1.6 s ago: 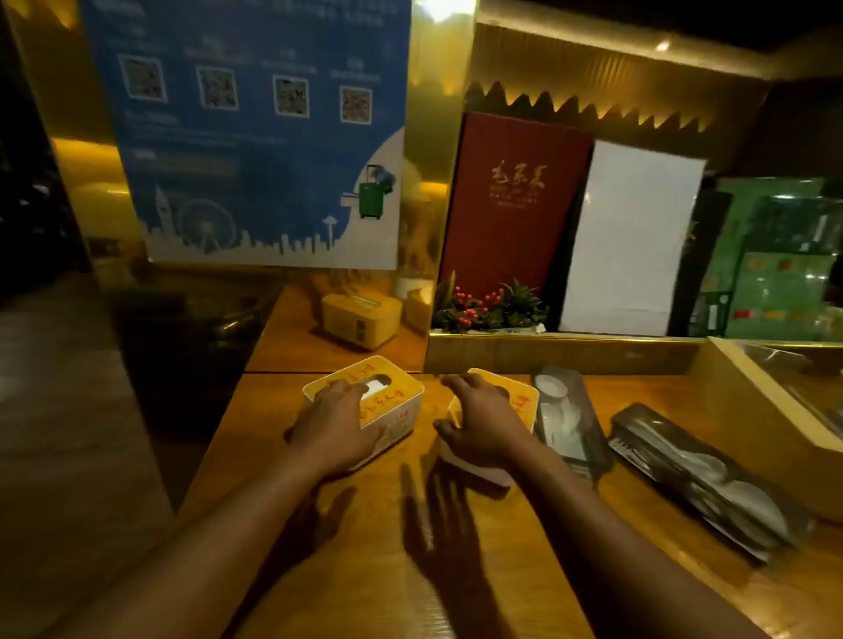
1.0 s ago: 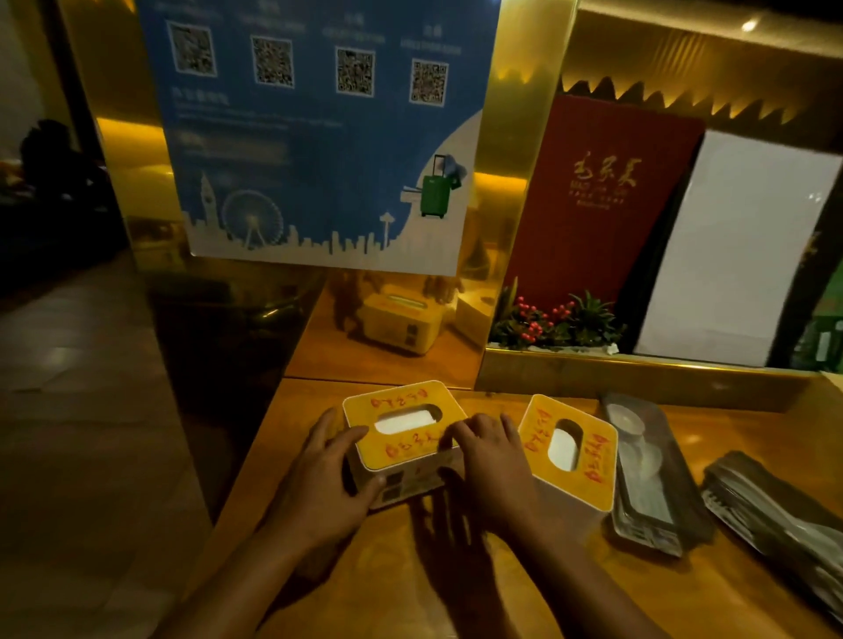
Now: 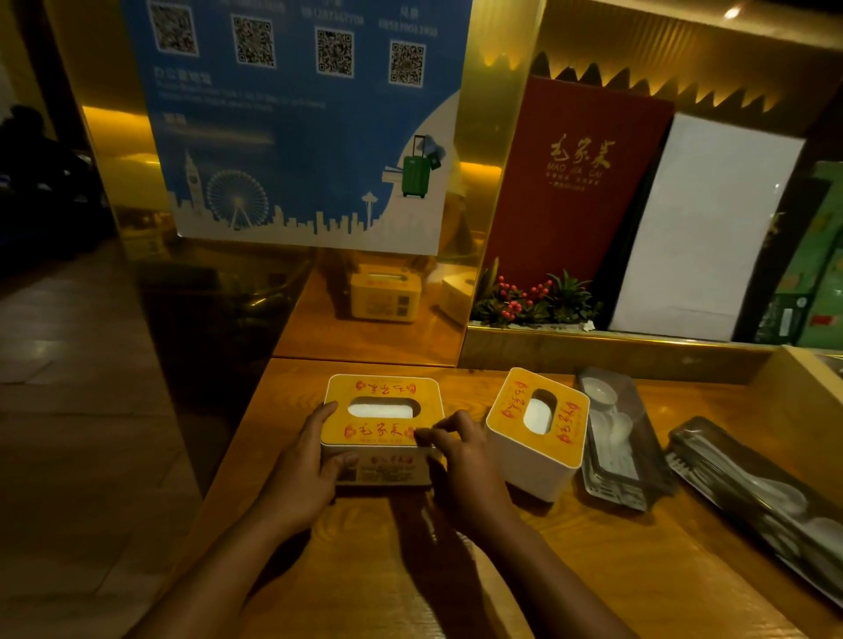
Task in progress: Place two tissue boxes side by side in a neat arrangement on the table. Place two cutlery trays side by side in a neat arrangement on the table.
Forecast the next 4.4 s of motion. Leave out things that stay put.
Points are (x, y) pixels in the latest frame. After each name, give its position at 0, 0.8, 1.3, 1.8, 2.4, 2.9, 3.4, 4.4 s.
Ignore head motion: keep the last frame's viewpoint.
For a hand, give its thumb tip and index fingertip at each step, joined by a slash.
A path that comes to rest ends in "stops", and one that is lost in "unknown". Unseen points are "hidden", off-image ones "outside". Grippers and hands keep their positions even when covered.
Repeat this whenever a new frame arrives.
white tissue box with yellow lid: (536, 431) (538, 428) (508, 433) (507, 427) (493, 424) stops
grey cutlery tray with white spoons: (619, 436) (619, 436) (619, 436) (619, 436) (619, 429) (637, 454) (652, 469) (662, 470)
grey cutlery tray with white spoons: (760, 498) (760, 498) (760, 498) (760, 498) (760, 498) (760, 498) (747, 489) (725, 455)
left hand: (349, 459)/(337, 401) (578, 471)/(555, 406) (520, 463)/(503, 406) (504, 450)/(503, 394) (503, 454)/(502, 394) (675, 526)/(663, 448) (709, 540)/(670, 478) (751, 521)/(710, 462)
right hand: (420, 470)/(416, 424) (572, 430)/(566, 388) (565, 452)/(565, 423) (564, 449)/(569, 433) (583, 464)/(595, 413) (665, 525)/(648, 470) (826, 567)/(769, 490) (734, 481)/(726, 439)

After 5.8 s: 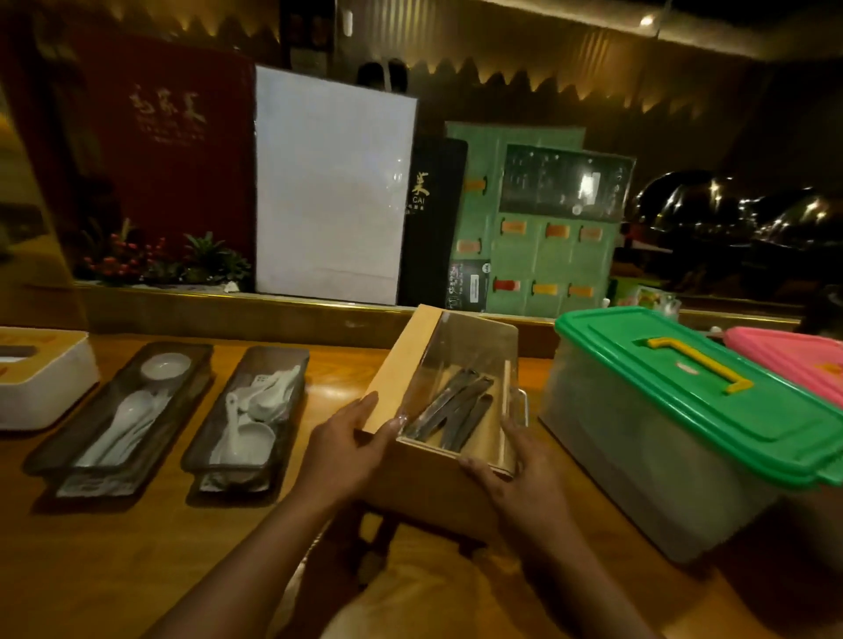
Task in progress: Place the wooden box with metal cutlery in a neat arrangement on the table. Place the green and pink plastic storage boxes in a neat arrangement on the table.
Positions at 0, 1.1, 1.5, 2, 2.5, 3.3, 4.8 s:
wooden cutlery box with clear lid: (448, 415) (433, 420) (420, 410) (431, 412) (424, 406) (440, 408) (517, 410)
storage box with green lid: (685, 422) (685, 422) (685, 422) (685, 422) (685, 422) (685, 422) (665, 403)
left hand: (398, 419)/(374, 387) (381, 415)/(316, 391) (362, 403)/(317, 371) (328, 366)/(323, 361) (326, 363)/(325, 355) (370, 397)/(350, 365) (781, 434)/(671, 371)
right hand: (462, 458)/(501, 411) (427, 511)/(461, 426) (400, 503)/(414, 422) (523, 438)/(543, 397) (524, 436)/(538, 396) (575, 439)/(580, 392) (784, 460)/(782, 434)

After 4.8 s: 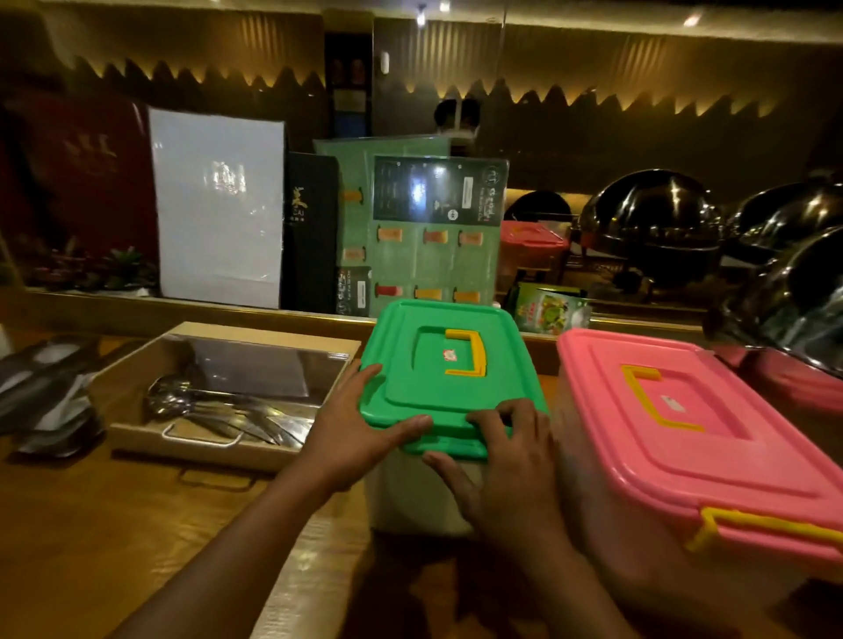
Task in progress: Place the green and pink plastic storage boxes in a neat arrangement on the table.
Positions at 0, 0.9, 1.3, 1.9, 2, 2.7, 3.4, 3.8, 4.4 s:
storage box with pink lid: (692, 461) (674, 461) (655, 462) (638, 432) (635, 425) (612, 388) (616, 388) (642, 391) (636, 385)
left hand: (428, 423)/(381, 360) (489, 436)/(461, 369) (781, 556)/(666, 423) (780, 508)/(649, 403) (769, 490)/(662, 395) (707, 429)/(623, 358) (720, 428)/(625, 360) (603, 427)/(573, 373) (435, 454)/(388, 371)
right hand: (433, 450)/(471, 429) (670, 467)/(699, 416) (820, 543)/(816, 483) (814, 500)/(781, 446) (793, 481)/(768, 447) (711, 422)/(720, 390) (713, 421)/(719, 390) (638, 423)/(635, 392) (480, 449)/(516, 409)

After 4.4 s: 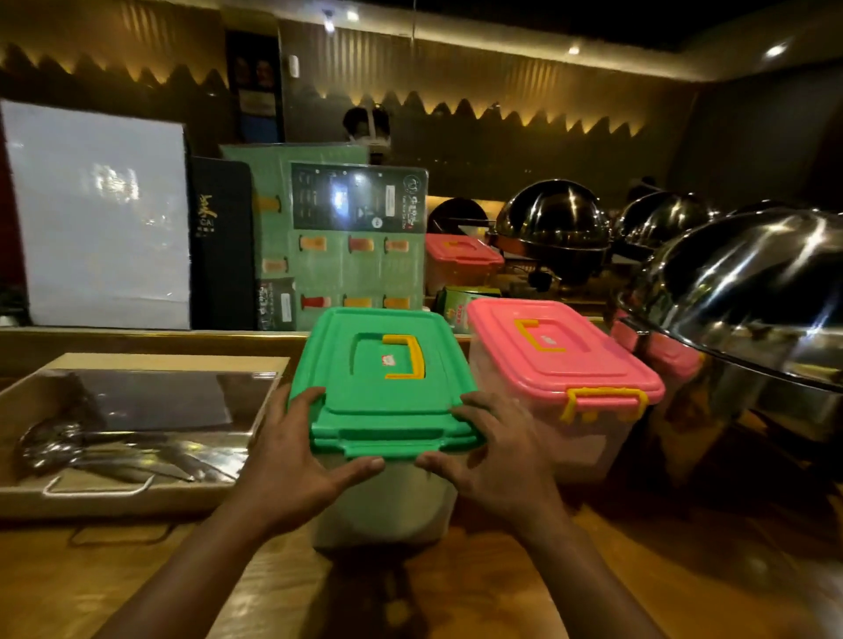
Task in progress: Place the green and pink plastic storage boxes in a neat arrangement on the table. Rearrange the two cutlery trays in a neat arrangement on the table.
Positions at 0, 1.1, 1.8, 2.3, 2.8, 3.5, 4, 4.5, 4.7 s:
wooden cutlery box with clear lid: (138, 435) (138, 435) (138, 435) (143, 433) (183, 423) (224, 415) (227, 412) stops
storage box with green lid: (386, 411) (415, 383) (438, 383) stops
left hand: (379, 467)/(323, 386) (418, 414)/(368, 355) (66, 434)/(53, 374) (19, 458)/(18, 387) (84, 445)/(75, 382) (137, 432)/(128, 377) stops
right hand: (424, 454)/(454, 410) (455, 406)/(487, 381) (225, 451)/(246, 411) (219, 463)/(250, 422) (268, 447)/(299, 410) (324, 451)/(339, 417) (319, 465)/(343, 420) (317, 461)/(343, 421) (301, 450)/(332, 419)

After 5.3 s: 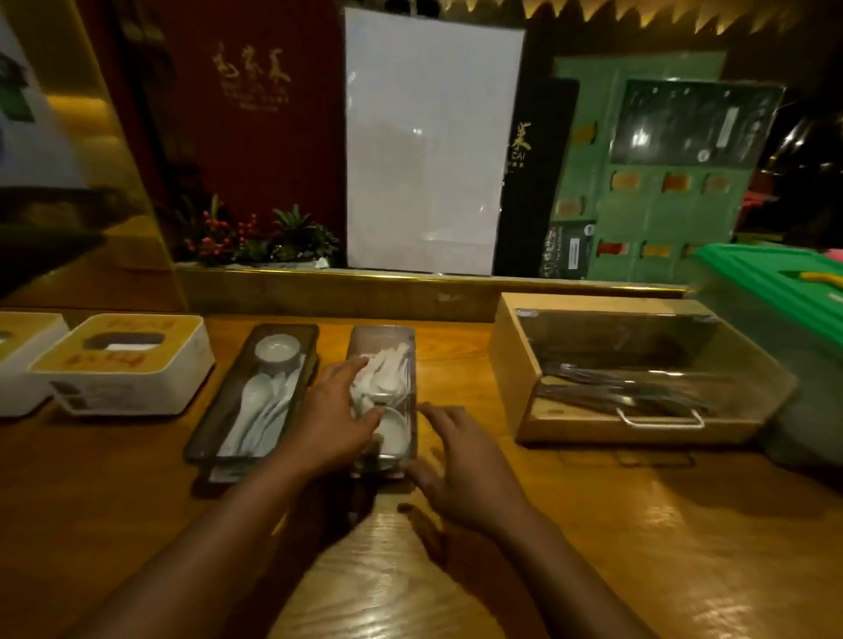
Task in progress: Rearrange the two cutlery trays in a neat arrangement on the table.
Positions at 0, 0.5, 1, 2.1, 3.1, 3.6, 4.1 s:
grey cutlery tray with white spoons: (257, 399) (257, 399) (257, 399) (257, 399) (257, 399) (268, 400) (321, 400)
grey cutlery tray with white spoons: (379, 398) (406, 395) (458, 388) (475, 387) stops
left hand: (385, 406)/(366, 357) (398, 419)/(377, 370) (455, 411)/(422, 367) (473, 406)/(455, 369) (357, 369)/(335, 325) (236, 401)/(232, 354) (293, 419)/(285, 358)
right hand: (401, 459)/(418, 397) (422, 463)/(431, 410) (472, 462)/(486, 414) (492, 468)/(507, 418) (468, 448)/(502, 403) (231, 473)/(278, 405) (303, 465)/(331, 412)

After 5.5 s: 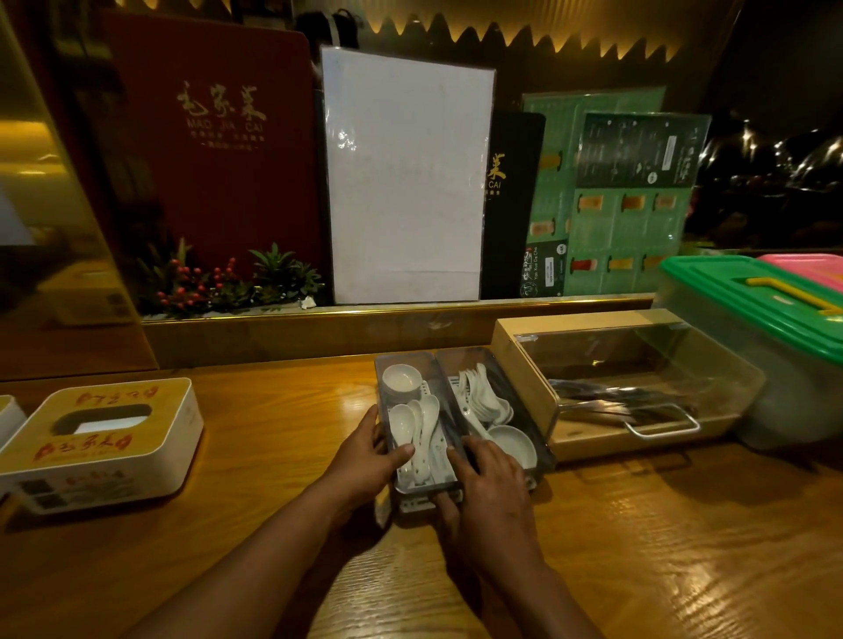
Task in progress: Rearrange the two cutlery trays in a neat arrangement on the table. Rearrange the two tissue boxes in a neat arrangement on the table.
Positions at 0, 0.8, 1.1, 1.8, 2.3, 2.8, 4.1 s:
white tissue box with yellow lid: (103, 441) (103, 441) (125, 438) (250, 422) (308, 400) (317, 388) (256, 392)
left hand: (413, 449)/(386, 398) (266, 435)/(239, 380) (54, 428)/(49, 385) (168, 458)/(175, 409) (256, 426)/(257, 386) (274, 412)/(275, 373) (59, 423)/(65, 369)
right hand: (434, 491)/(451, 438) (290, 503)/(307, 464) (130, 481)/(164, 412) (250, 446)/(277, 409) (337, 418)/(352, 385) (351, 407)/(370, 376) (133, 429)/(145, 400)

